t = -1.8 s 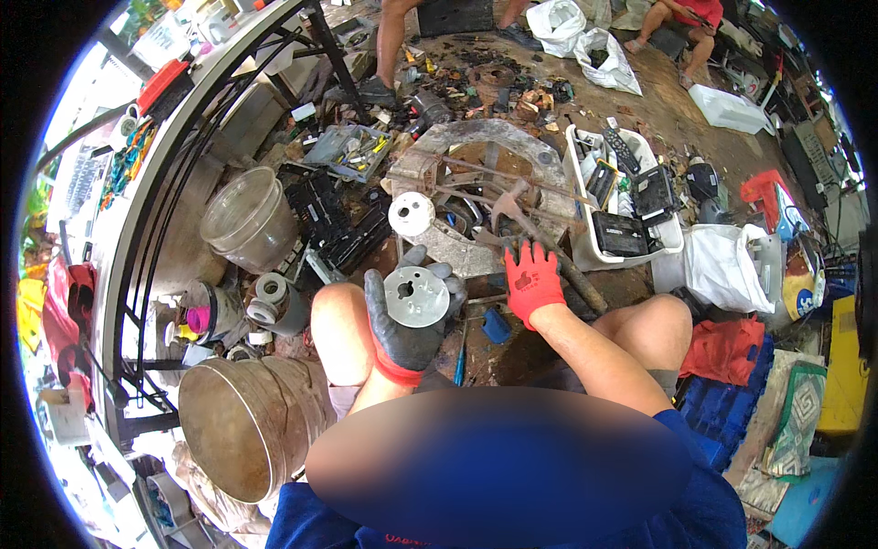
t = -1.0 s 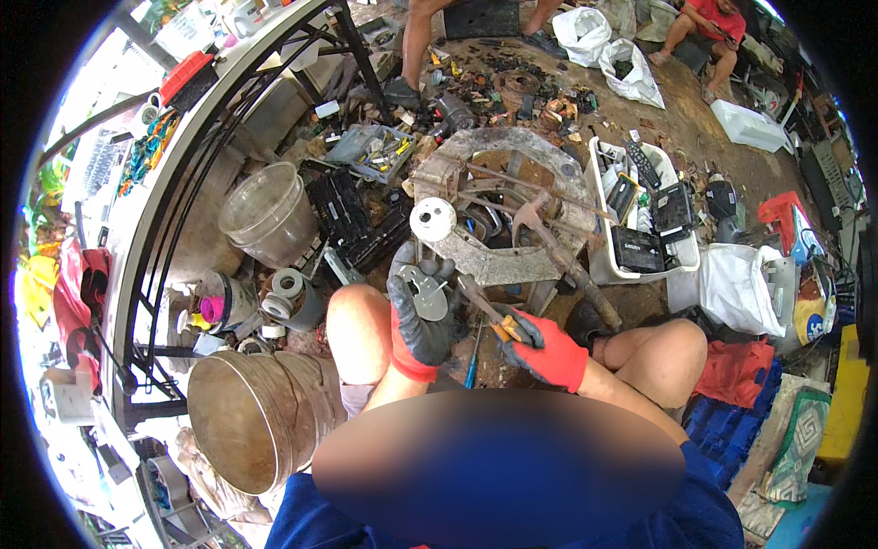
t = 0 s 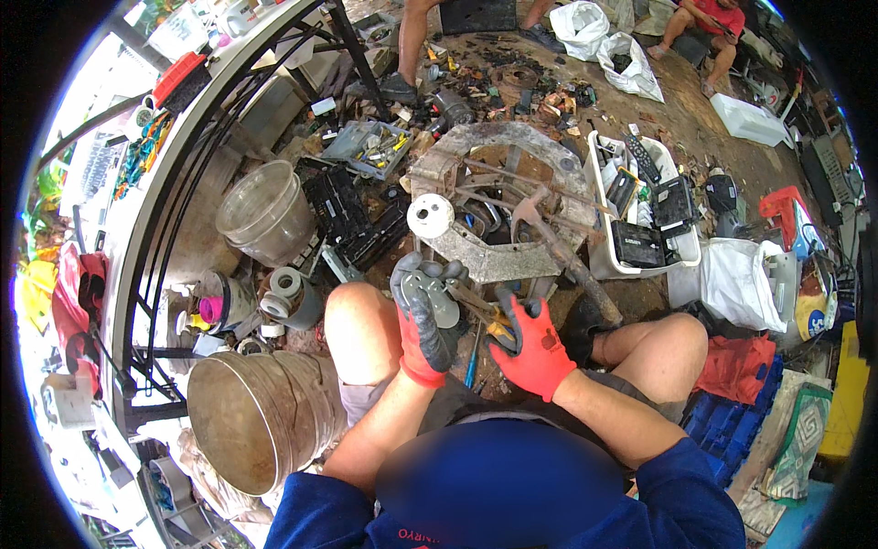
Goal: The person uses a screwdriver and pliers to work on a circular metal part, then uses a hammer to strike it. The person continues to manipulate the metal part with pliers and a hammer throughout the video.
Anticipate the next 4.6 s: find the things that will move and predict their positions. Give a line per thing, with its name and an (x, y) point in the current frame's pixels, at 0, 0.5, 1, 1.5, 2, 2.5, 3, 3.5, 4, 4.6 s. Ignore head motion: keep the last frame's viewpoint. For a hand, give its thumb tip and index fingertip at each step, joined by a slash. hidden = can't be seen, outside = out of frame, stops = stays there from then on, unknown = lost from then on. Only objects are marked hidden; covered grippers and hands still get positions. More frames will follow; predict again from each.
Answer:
round metal disc with bolts: (431, 298) (431, 300) (429, 301) (435, 283) (454, 291) (444, 335) (429, 303) (465, 306) (455, 301) (454, 289)
left hand: (408, 292)/(416, 256) (396, 283)/(423, 262) (413, 259)/(456, 280) (438, 273)/(431, 245) (479, 317)/(431, 247) (423, 287)/(477, 316) (445, 323)/(418, 265) (470, 333)/(449, 263) (433, 282)/(453, 254) (424, 260)/(436, 240)
right hand: (499, 345)/(510, 297) (504, 342)/(510, 300) (514, 349)/(513, 306) (510, 344)/(508, 313) (508, 342)/(506, 314) (518, 342)/(517, 300) (514, 347)/(515, 302) (512, 342)/(512, 300) (504, 339)/(508, 293) (512, 331)/(516, 286)

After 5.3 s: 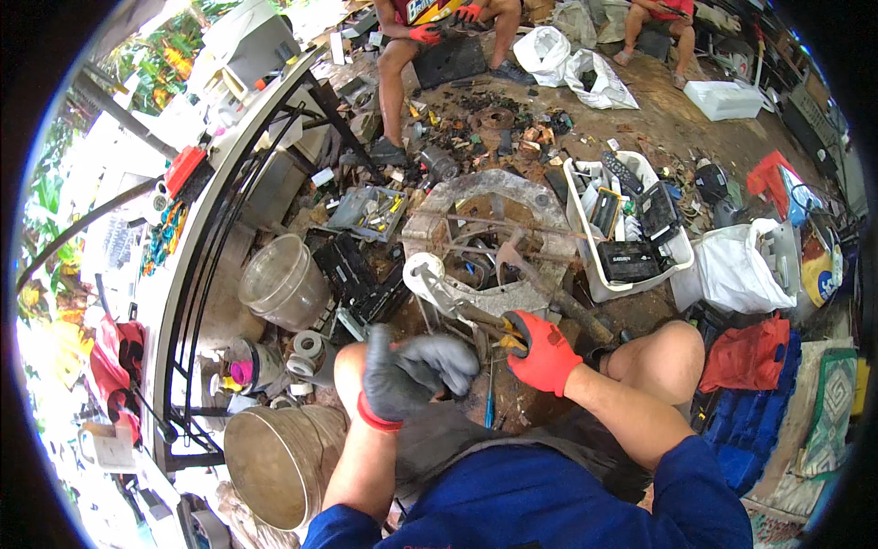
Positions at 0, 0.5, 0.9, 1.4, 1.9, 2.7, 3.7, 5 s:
round metal disc with bolts: (432, 291) (441, 315) (462, 333) (441, 322) (450, 348) (447, 334) (455, 328) (456, 347)
yellow-handled pliers: (499, 328) (504, 338) (503, 337) (504, 336) (497, 345) (496, 347) (500, 346) (502, 340)
left hand: (373, 326)/(455, 336) (385, 330)/(451, 307) (480, 370)/(446, 291) (403, 329)/(425, 297) (449, 347)/(457, 331) (412, 336)/(436, 291) (473, 359)/(443, 288) (435, 327)/(462, 312)

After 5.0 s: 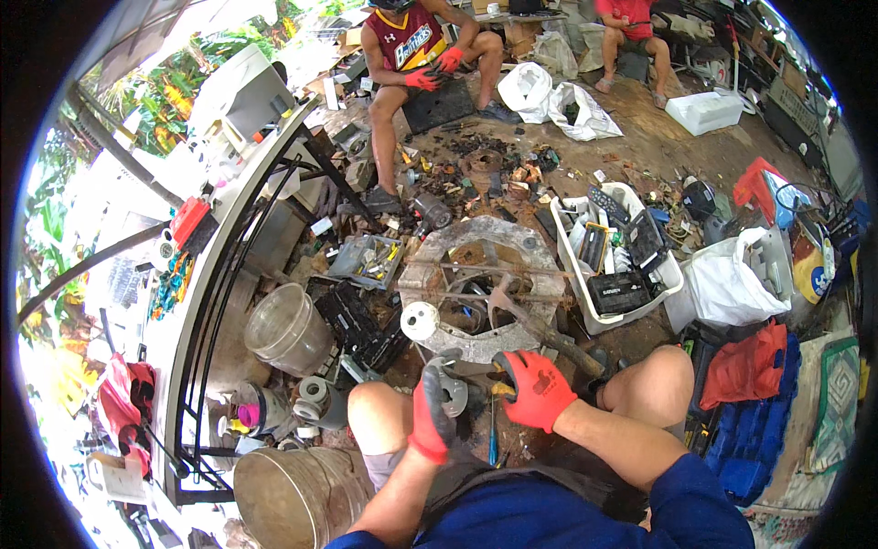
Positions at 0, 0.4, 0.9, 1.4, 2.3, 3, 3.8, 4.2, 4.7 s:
round metal disc with bolts: (450, 391) (425, 388) (428, 392) (436, 393) (429, 400) (431, 399) (433, 395) (441, 400) (448, 407)
yellow-handled pliers: (494, 382) (483, 389) (478, 411) (476, 408) (476, 416) (471, 417) (481, 399) (482, 399) (494, 391)
left hand: (428, 374)/(454, 358) (431, 394)/(411, 351) (403, 352)/(441, 361) (455, 404)/(422, 358) (430, 404)/(425, 366) (448, 410)/(431, 365) (463, 409)/(436, 365) (472, 412)/(455, 368) (424, 388)/(453, 362)
right hand: (505, 398)/(503, 357) (493, 409)/(491, 370) (491, 426)/(485, 387) (487, 426)/(482, 401) (485, 448)/(471, 425) (487, 444)/(467, 424) (497, 423)/(492, 377) (498, 421)/(488, 376) (509, 410)/(501, 363)

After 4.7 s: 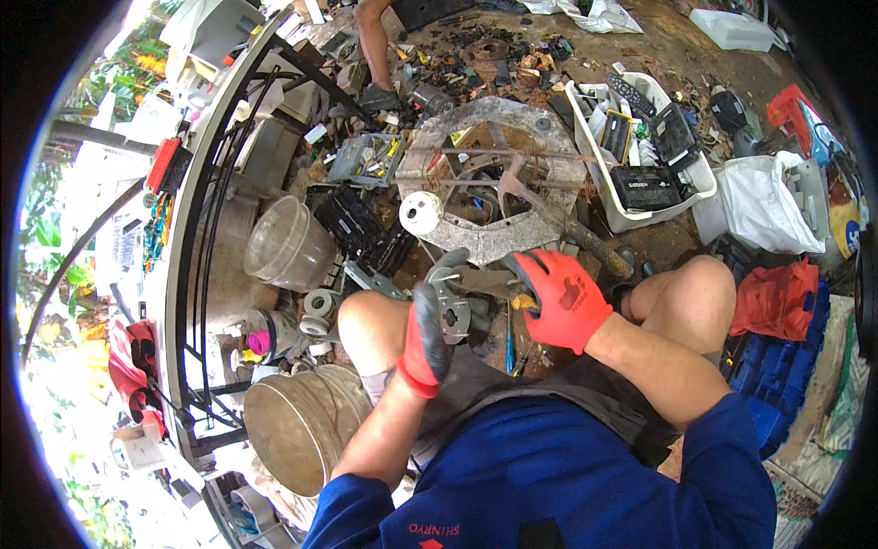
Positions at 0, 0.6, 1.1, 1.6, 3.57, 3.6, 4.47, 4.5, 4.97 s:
round metal disc with bolts: (451, 310) (437, 284) (452, 294) (431, 294) (416, 314) (419, 307) (439, 297) stops
yellow-handled pliers: (508, 290) (499, 304) (507, 296) (506, 292) (502, 290) (499, 285) (493, 319) stops
left hand: (418, 288)/(457, 255) (426, 317)/(401, 239) (377, 314)/(423, 277) (381, 295)/(446, 309) (395, 268)/(460, 298) (396, 275)/(454, 287) (479, 331)/(423, 257) (480, 331)/(423, 257) (480, 336)/(428, 262)
right hand: (526, 313)/(515, 255) (527, 324)/(510, 270) (530, 311)/(514, 260) (524, 311)/(513, 259) (530, 304)/(506, 258) (527, 304)/(506, 258) (511, 345)/(500, 293) stops

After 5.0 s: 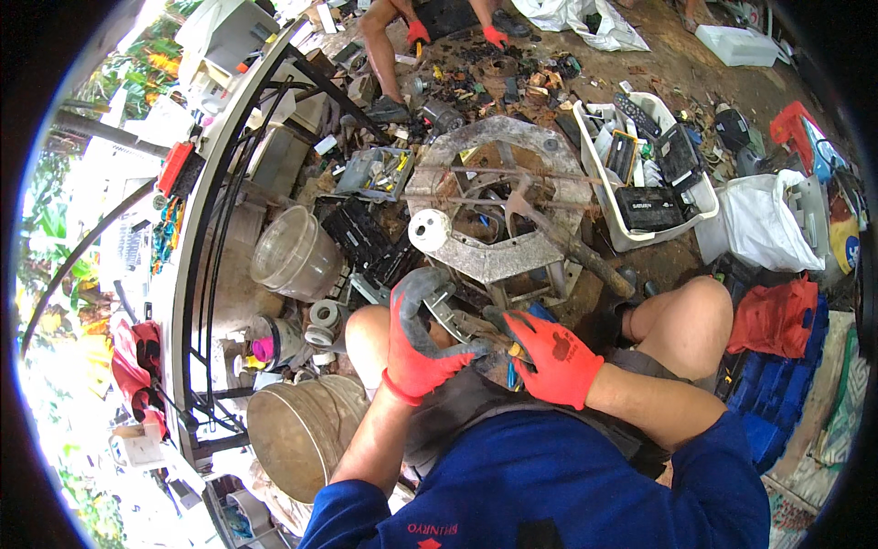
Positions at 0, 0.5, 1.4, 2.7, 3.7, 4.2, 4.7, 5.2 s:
round metal disc with bolts: (447, 316) (444, 333) (446, 377) (447, 345) (440, 347) (446, 349) (430, 311) (449, 319)
yellow-handled pliers: (501, 338) (500, 343) (502, 347) (493, 329) (490, 333) (493, 330) (495, 328) (498, 318)
left hand: (486, 353)/(438, 281) (478, 358)/(444, 292) (481, 368)/(484, 333) (476, 352)/(433, 289) (467, 346)/(458, 286) (470, 366)/(434, 301) (456, 333)/(434, 287) (458, 349)/(416, 294)
right hand: (517, 362)/(506, 313) (509, 365)/(502, 321) (527, 355)/(515, 302) (511, 345)/(504, 312) (513, 345)/(503, 307) (512, 345)/(503, 308) (512, 348)/(503, 312) (512, 337)/(505, 301)

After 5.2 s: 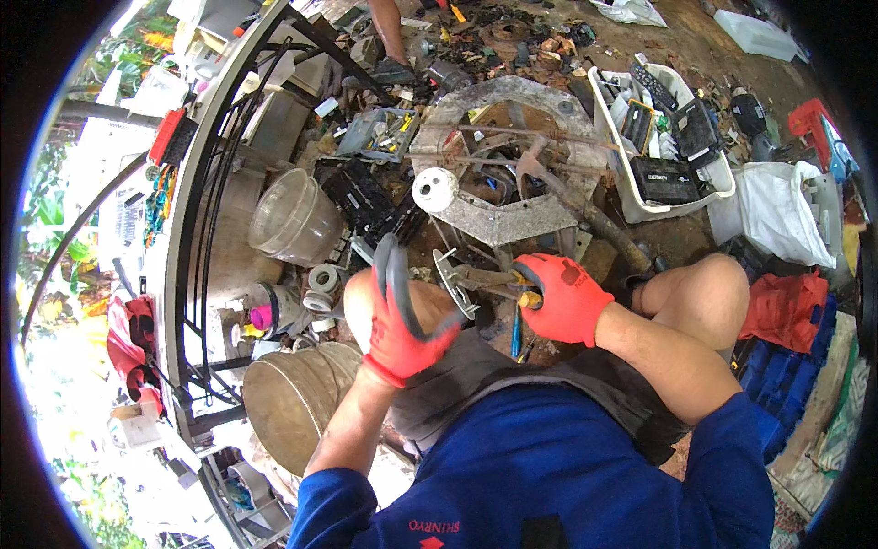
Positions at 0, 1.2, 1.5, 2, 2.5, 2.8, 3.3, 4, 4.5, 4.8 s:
round metal disc with bolts: (454, 284) (451, 310) (451, 326) (504, 291) (497, 292) (499, 290) (416, 259) (470, 279) (475, 258) (494, 239)
yellow-handled pliers: (508, 284) (509, 306) (508, 301) hidden hidden hidden (523, 312) (592, 162) (579, 137) (589, 138)
left hand: (463, 317)/(419, 256) (472, 336)/(455, 285) (460, 327)/(468, 302) (545, 356)/(453, 246) (539, 364)/(446, 249) (538, 364)/(448, 248) (415, 276)/(431, 229) (449, 269)/(462, 260) (467, 265)/(467, 253) (490, 258)/(490, 248)
right hand: (522, 305)/(515, 266) (526, 320)/(517, 273) (535, 315)/(520, 267) (550, 347)/(527, 306) (559, 371)/(520, 315) (558, 372)/(519, 319) (544, 347)/(520, 303) (586, 185)/(609, 145) (584, 150)/(596, 117) (595, 236)/(607, 197)

